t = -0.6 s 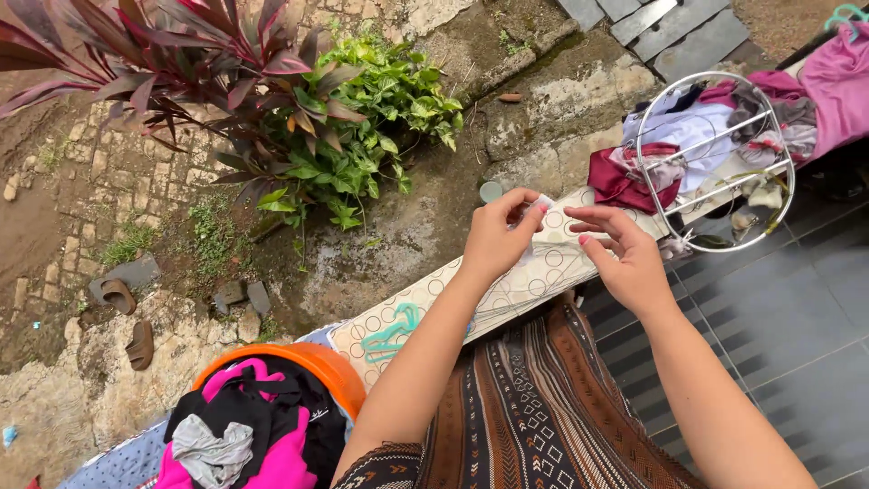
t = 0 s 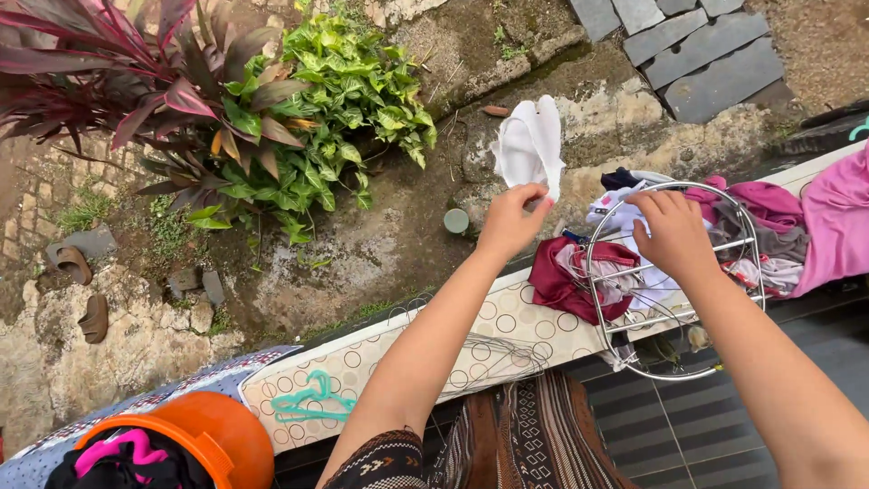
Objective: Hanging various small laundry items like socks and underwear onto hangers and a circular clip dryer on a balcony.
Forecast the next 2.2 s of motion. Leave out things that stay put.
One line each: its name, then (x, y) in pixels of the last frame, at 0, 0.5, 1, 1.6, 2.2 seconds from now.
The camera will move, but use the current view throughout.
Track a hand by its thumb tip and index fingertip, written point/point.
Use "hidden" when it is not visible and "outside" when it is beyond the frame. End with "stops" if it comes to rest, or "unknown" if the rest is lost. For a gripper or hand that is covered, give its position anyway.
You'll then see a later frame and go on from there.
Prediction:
small white sock: (530, 147) (574, 211) (568, 190) (561, 194) (568, 207)
left hand: (547, 200)/(548, 199) (572, 213)/(575, 211) (574, 216)/(576, 214) (579, 229)/(583, 217) (490, 274)/(487, 258)
right hand: (639, 224)/(626, 201) (608, 217)/(604, 218) (600, 207)/(602, 214) (599, 208)/(598, 216) (578, 267)/(570, 239)

